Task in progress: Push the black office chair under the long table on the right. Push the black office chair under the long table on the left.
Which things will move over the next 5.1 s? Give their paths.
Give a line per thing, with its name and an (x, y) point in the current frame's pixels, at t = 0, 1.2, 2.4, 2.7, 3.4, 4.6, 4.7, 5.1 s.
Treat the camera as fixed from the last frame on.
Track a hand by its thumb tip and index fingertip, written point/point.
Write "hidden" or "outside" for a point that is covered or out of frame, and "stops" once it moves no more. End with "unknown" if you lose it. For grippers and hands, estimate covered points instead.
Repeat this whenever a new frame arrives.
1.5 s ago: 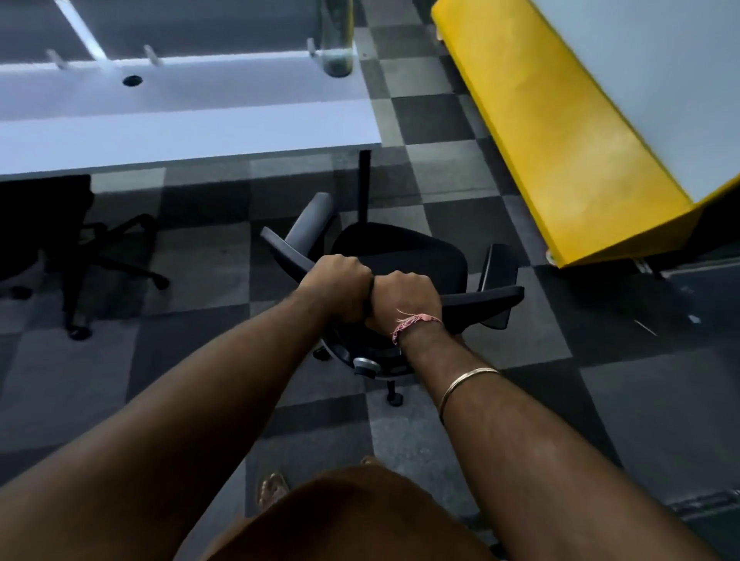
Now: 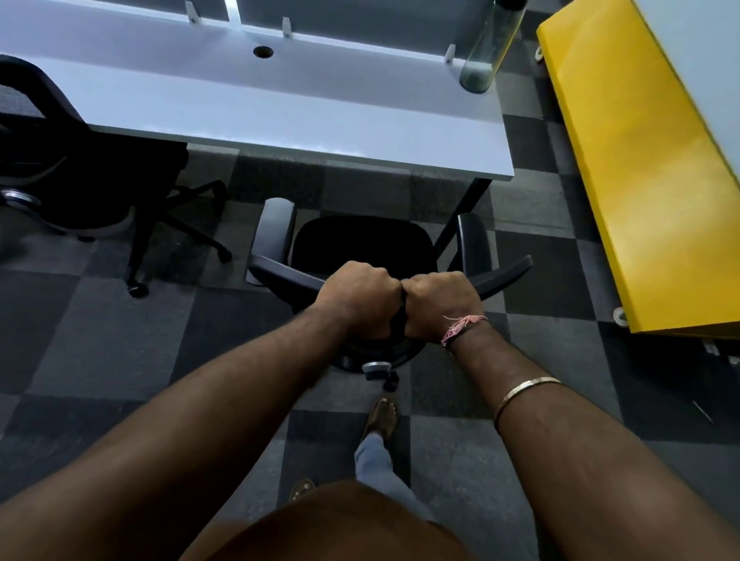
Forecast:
black mesh-back office chair: (376, 283) (344, 135) (371, 156) (371, 156) hidden hidden hidden hidden
left hand: (392, 309)/(379, 305) (335, 129)/(333, 126) (474, 118)/(477, 94) (563, 118)/(569, 98) (682, 61)/(687, 43) outside outside outside
right hand: (403, 309)/(415, 303) (357, 136)/(359, 129) (471, 120)/(488, 99) (566, 117)/(583, 94) (676, 65)/(693, 47) outside outside outside

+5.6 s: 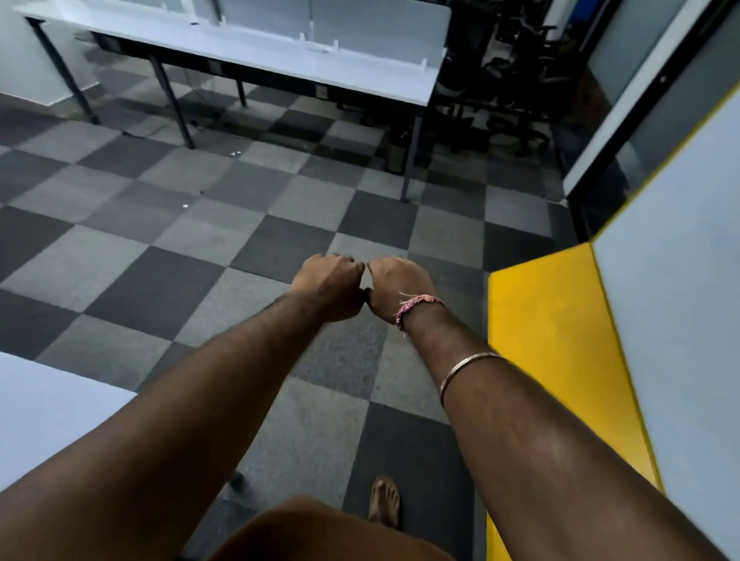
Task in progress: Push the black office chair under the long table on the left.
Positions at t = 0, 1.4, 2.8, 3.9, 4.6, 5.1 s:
left hand: (369, 290)/(360, 269) (128, 81)/(126, 84) outside outside outside outside
right hand: (368, 288)/(374, 272) (136, 78)/(135, 77) outside outside outside outside

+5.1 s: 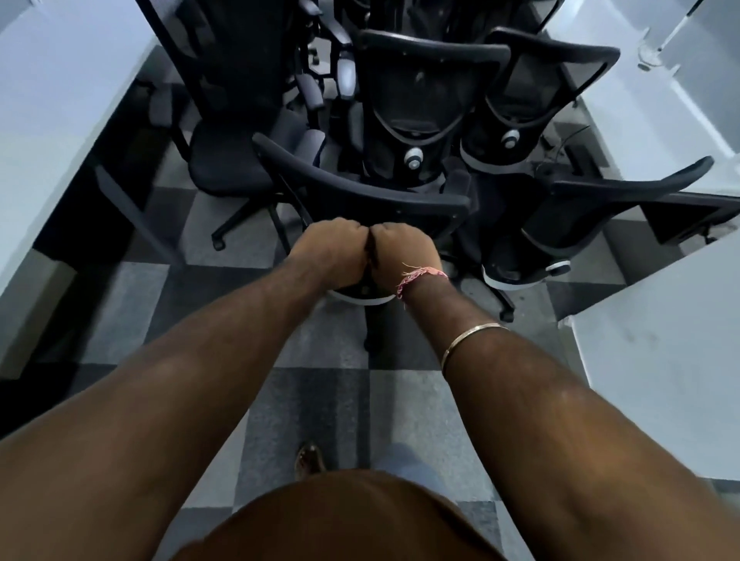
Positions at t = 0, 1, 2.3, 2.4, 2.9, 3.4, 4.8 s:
black mesh-back office chair: (364, 214) (364, 244) (278, 397) (274, 424) (302, 558) outside outside
left hand: (368, 257)/(366, 245) (352, 215)/(346, 213) (386, 508)/(372, 518) (404, 543)/(393, 553) outside outside outside
right hand: (371, 249)/(377, 242) (360, 215)/(369, 214) (386, 489)/(376, 478) (406, 522)/(394, 511) outside outside outside

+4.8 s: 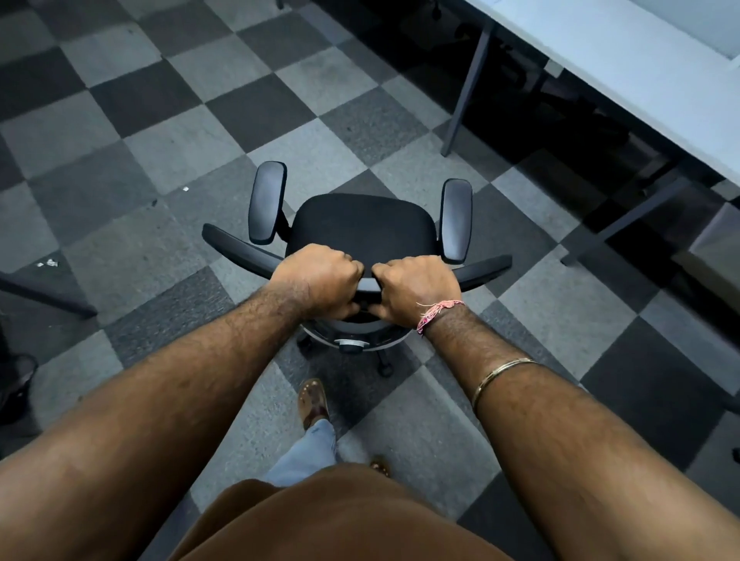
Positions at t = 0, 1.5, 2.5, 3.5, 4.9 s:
black mesh-back office chair: (362, 268) outside outside outside outside
left hand: (360, 298)/(344, 278) outside outside outside outside
right hand: (370, 308)/(393, 287) (234, 1)/outside outside outside outside

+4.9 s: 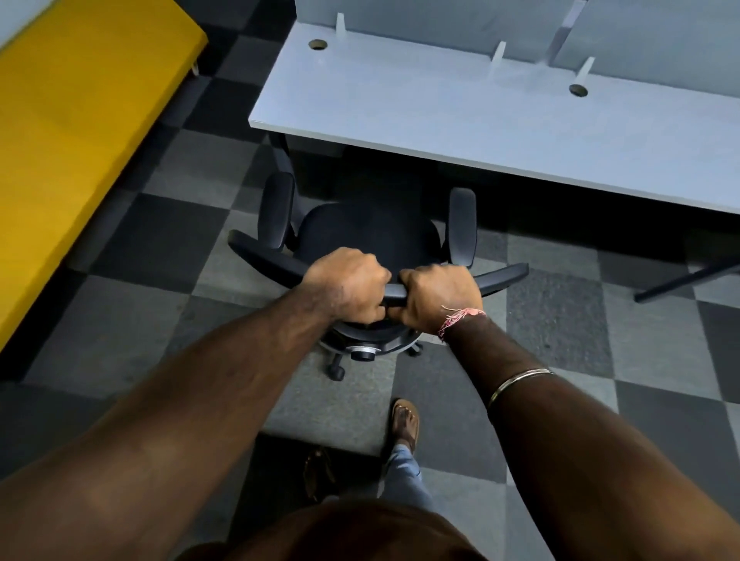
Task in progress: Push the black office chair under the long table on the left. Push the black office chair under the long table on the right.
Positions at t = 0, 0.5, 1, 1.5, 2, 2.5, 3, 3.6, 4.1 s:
black mesh-back office chair: (370, 275) (404, 207) (430, 173) (444, 139) (444, 141) (433, 155) (423, 163) (423, 163) hidden
left hand: (384, 303)/(370, 288) (401, 232)/(390, 216) (425, 189)/(414, 175) (450, 147)/(439, 137) (451, 151)/(440, 139) (457, 155)/(455, 138) (608, 206)/(610, 193) outside outside
right hand: (381, 305)/(411, 290) (396, 233)/(426, 224) (425, 190)/(450, 180) (450, 150)/(474, 138) (453, 153)/(474, 144) (461, 158)/(479, 139) (614, 208)/(639, 192) outside outside

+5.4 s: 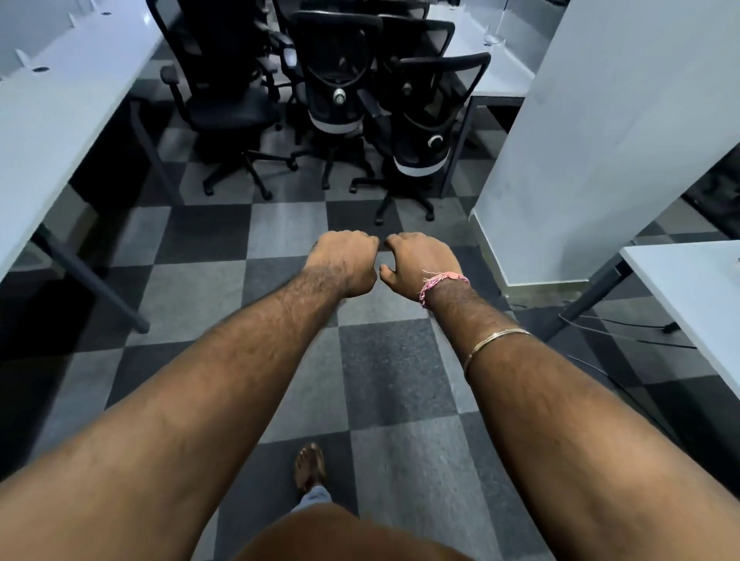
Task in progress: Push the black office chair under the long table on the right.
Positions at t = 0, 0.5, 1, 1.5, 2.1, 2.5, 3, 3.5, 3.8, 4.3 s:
black mesh-back office chair: (425, 121) (425, 121) (425, 121) (425, 121) (422, 111) (419, 119) (417, 120) (406, 130) (382, 138) (336, 166)
left hand: (371, 262)/(368, 246) (390, 161)/(385, 154) (424, 111)/(420, 111) (429, 79)/(425, 80) (454, 58)/(451, 56) (447, 67)/(443, 67) (432, 70)/(429, 69) (421, 84)/(418, 83) (403, 90)/(400, 90) (379, 113)/(377, 114)
right hand: (383, 264)/(393, 251) (392, 164)/(400, 158) (426, 114)/(429, 112) (432, 80)/(436, 81) (455, 61)/(457, 57) (449, 66)/(451, 67) (435, 71)/(440, 69) (423, 84)/(429, 82) (406, 90)/(409, 89) (381, 111)/(382, 110)

